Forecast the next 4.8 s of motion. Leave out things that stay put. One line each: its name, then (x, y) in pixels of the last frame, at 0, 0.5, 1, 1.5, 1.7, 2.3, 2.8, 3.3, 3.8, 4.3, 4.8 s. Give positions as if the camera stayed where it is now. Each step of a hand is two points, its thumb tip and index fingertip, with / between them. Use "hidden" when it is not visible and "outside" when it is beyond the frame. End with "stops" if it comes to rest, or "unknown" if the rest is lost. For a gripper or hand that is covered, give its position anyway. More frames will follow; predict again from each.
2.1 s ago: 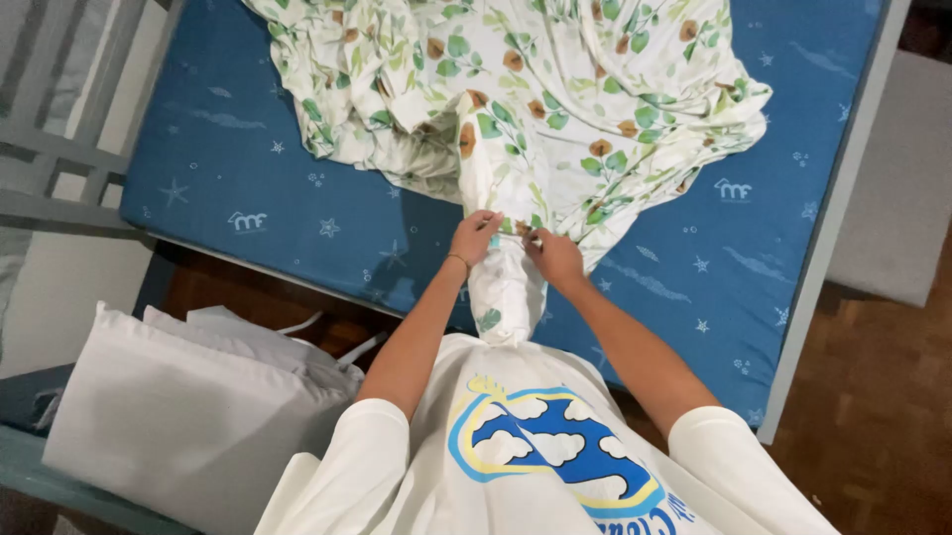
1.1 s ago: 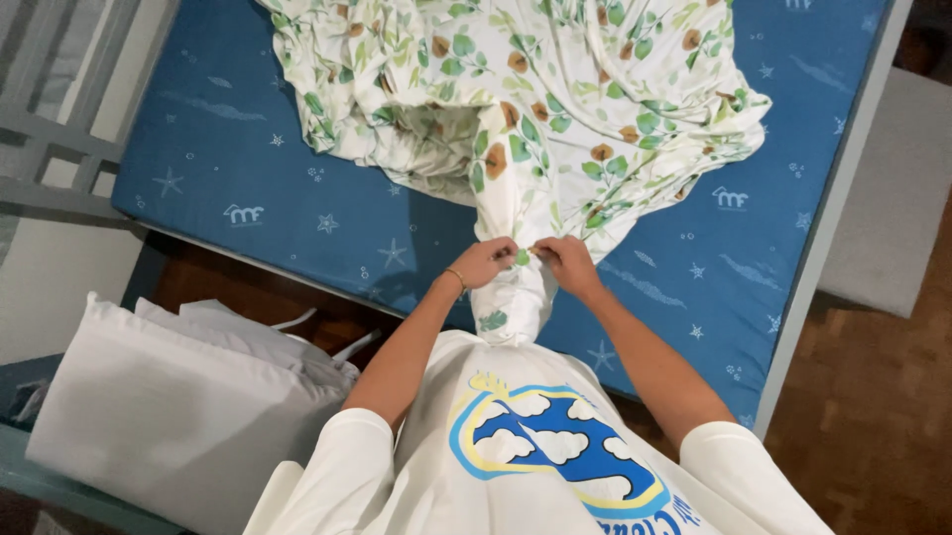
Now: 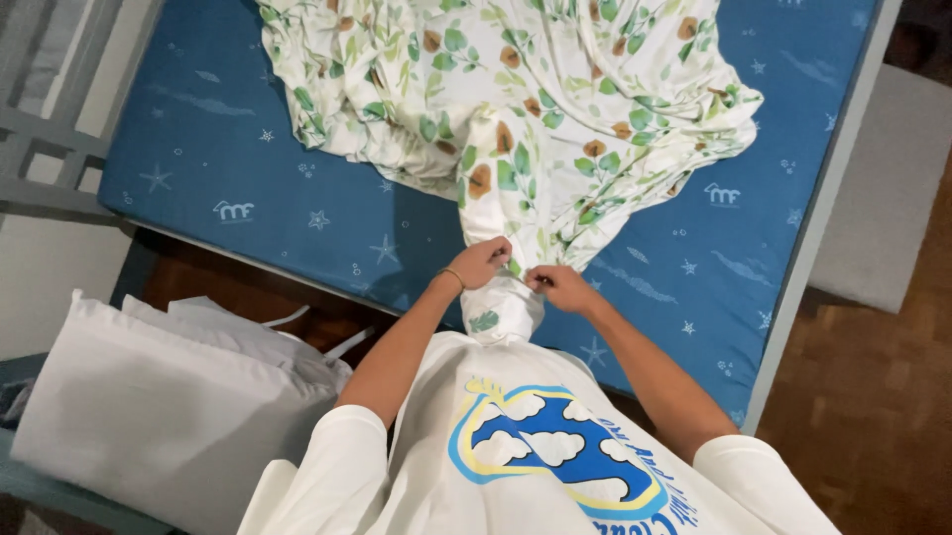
white pillow with teal feather print: (503, 305) (512, 309) (523, 321) (508, 309) (504, 309) (507, 306) (518, 273) (546, 289) (530, 313) stops
leaf-print pillowcase: (501, 186) (515, 191) (522, 200) (507, 188) (504, 187) (504, 182) (504, 169) (520, 173) (520, 208) (513, 205) (512, 206)
left hand: (508, 260)/(510, 257) (521, 286)/(525, 282) (522, 306)/(524, 300) (503, 281)/(503, 278) (513, 280)/(493, 276) (513, 267)/(507, 263) (494, 223)/(494, 222) (481, 218)/(482, 218) (490, 249)/(480, 236) (512, 257)/(504, 251) (504, 252)/(502, 251)
right hand: (529, 287)/(528, 283) (546, 273)/(544, 269) (546, 279)/(543, 277) (536, 285)/(534, 283) (524, 290)/(526, 285) (520, 284)/(530, 300) (551, 255)/(556, 265) (558, 240)/(556, 245) (501, 275)/(501, 282) (557, 262)/(557, 252) (556, 258)/(560, 247)

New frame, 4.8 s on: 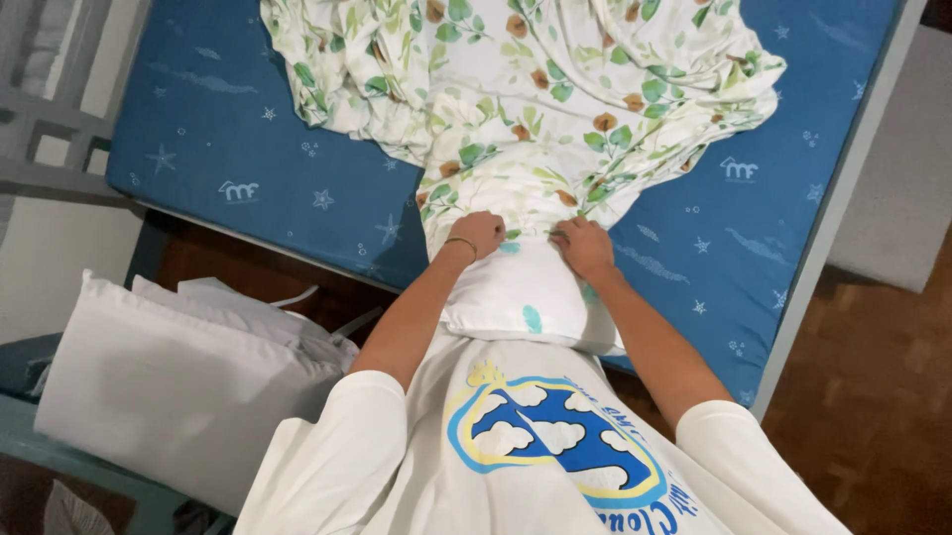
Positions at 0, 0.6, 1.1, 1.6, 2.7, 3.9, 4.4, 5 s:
white pillow with teal feather print: (528, 290) (537, 296) (541, 303) (538, 303) (542, 305) (536, 298) (538, 273) (531, 281)
leaf-print pillowcase: (509, 187) (512, 185) (513, 186) (518, 188) (517, 194) (520, 196) (539, 156) (503, 119)
left hand: (500, 235)/(499, 234) (507, 236)/(516, 232) (519, 266)/(520, 263) (505, 243)/(507, 240) (517, 268)/(520, 267) (513, 269)/(511, 263) (508, 238)/(503, 226) (509, 245)/(509, 228)
right hand: (554, 240)/(558, 228) (564, 238)/(564, 232) (569, 245)/(563, 239) (566, 263)/(563, 260) (566, 254)/(565, 251) (589, 255)/(595, 259) (585, 187)/(596, 187) (519, 221)/(539, 219)

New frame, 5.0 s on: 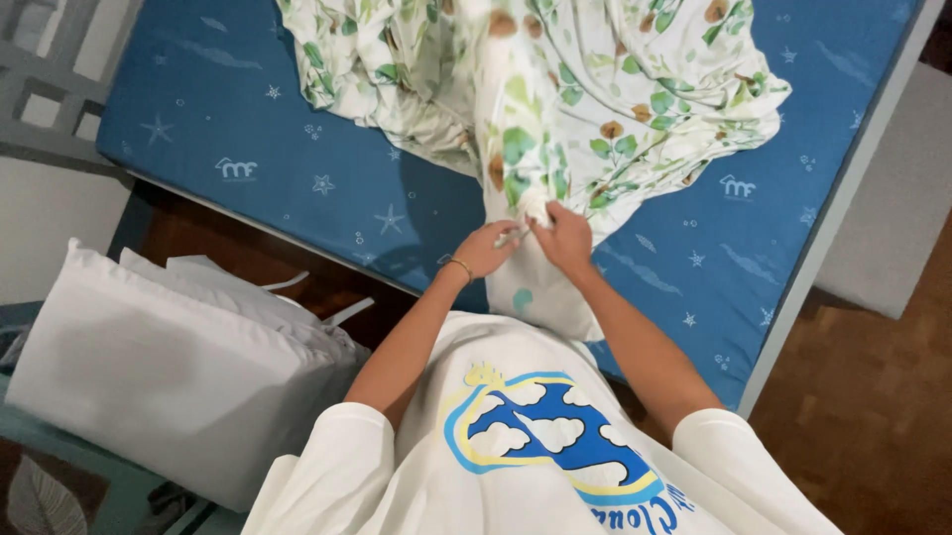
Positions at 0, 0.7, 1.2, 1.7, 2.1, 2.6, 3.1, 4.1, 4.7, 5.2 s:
white pillow with teal feather print: (535, 282) (521, 289) (519, 292) (515, 290) (516, 288) (524, 277) (532, 282) (524, 289) stops
leaf-print pillowcase: (521, 119) (524, 143) (516, 147) (517, 146) (518, 145) (522, 138) (526, 146) (522, 150) stops
left hand: (517, 245)/(517, 228) (521, 242)/(519, 228) (514, 254)/(512, 246) (509, 241)/(508, 233) (513, 247)/(512, 241) (510, 243)/(511, 237) (504, 248)/(504, 248) (522, 249)/(521, 240) (524, 251)/(527, 247) (525, 239)/(526, 236)
right hand: (529, 222)/(548, 221) (520, 235)/(542, 241) (537, 256)/(538, 241) (531, 254)/(535, 236) (535, 252)/(534, 237) (551, 245)/(543, 237) (546, 245)/(540, 239) (542, 256)/(536, 250) stops

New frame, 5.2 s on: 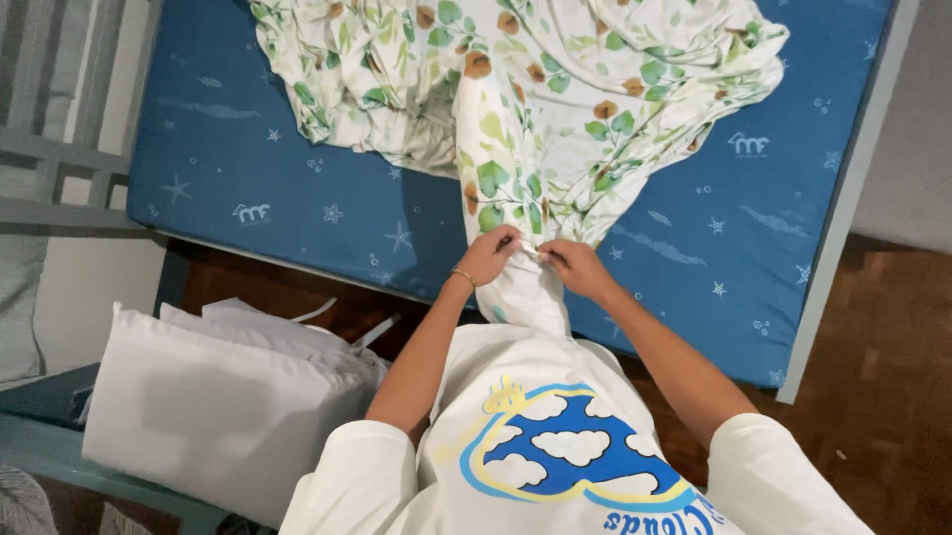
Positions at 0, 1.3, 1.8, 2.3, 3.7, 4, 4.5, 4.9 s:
white pillow with teal feather print: (525, 291) (532, 303) (541, 307) (525, 306) (531, 304) stops
leaf-print pillowcase: (500, 156) (505, 171) (517, 173) (501, 175) (507, 168) (510, 173) (511, 167) (508, 162)
left hand: (519, 244)/(520, 241) (525, 278)/(529, 273) (538, 286)/(541, 287) (519, 274)/(522, 273) (538, 234)/(532, 236) (536, 250)/(535, 253) (539, 239)/(540, 243) (520, 239)/(514, 241)
right hand: (544, 256)/(540, 253) (542, 263)/(537, 262) (544, 261)/(542, 261) (534, 282)/(534, 284) (536, 258)/(542, 260) (544, 257)/(550, 257) (543, 241)/(552, 243) (536, 247)/(548, 244)

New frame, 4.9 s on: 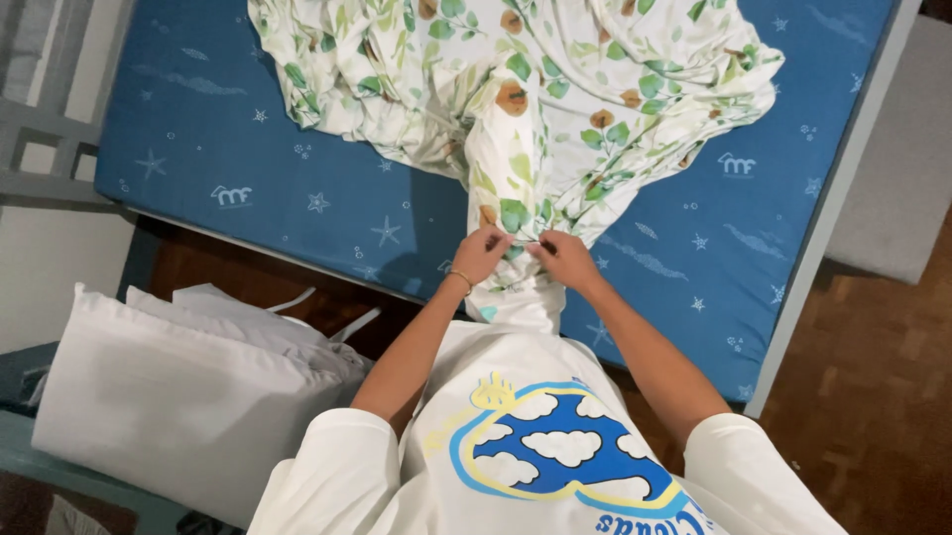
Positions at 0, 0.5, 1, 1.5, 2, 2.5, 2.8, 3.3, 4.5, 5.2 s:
white pillow with teal feather print: (522, 303) (513, 305) (502, 291) (519, 286) (536, 288) (530, 292) (529, 295) (537, 292) (529, 275) (520, 294)
leaf-print pillowcase: (506, 163) (495, 168) (482, 160) (499, 153) (541, 162) (529, 174) (530, 179) (527, 177) (531, 155) (518, 177)
left hand: (513, 241)/(506, 242) (524, 238)/(498, 242) (479, 221)/(470, 220) (509, 195)/(494, 194) (482, 209)/(472, 208) (519, 248)/(509, 237) (504, 242)/(503, 244) (503, 242)/(501, 242) (520, 210)/(523, 206) (481, 236)/(482, 240)
right hand: (528, 250)/(539, 247) (518, 268)/(524, 266) (534, 271)/(526, 251) (552, 247)/(547, 238) (527, 230)/(531, 226) (519, 251)/(520, 243) (522, 256)/(522, 244) (554, 251)/(559, 246) (560, 226)/(558, 216) (557, 250)/(554, 248)

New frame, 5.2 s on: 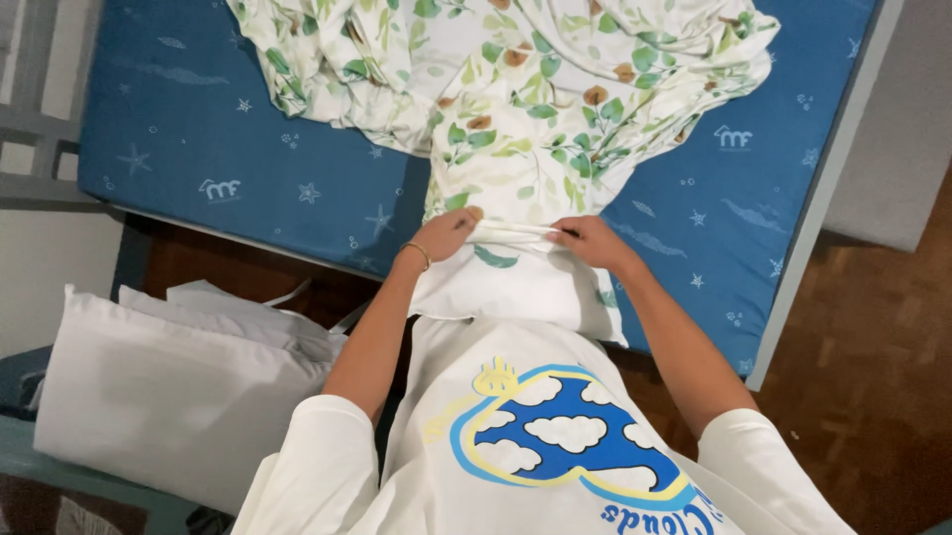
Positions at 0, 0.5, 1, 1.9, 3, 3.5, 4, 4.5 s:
white pillow with teal feather print: (516, 282) (512, 292) (518, 298) (523, 295) (533, 262) (510, 266) (503, 262) (504, 273)
leaf-print pillowcase: (509, 163) (484, 175) (486, 177) (494, 178) (497, 151) (508, 108) (521, 120) (529, 127)
left hand: (474, 226)/(475, 229) (487, 243)/(488, 240) (515, 265)/(512, 272) (530, 263)/(531, 256) (502, 218)/(502, 214) (499, 209)/(505, 208) (509, 220)/(511, 197) (507, 219)/(509, 213)
right hand: (552, 237)/(549, 234) (539, 262)/(537, 261) (545, 265)/(536, 258) (563, 216)/(581, 232) (595, 187)/(588, 187) (551, 196)/(550, 206) (529, 213)/(531, 221) (521, 230)/(523, 222)

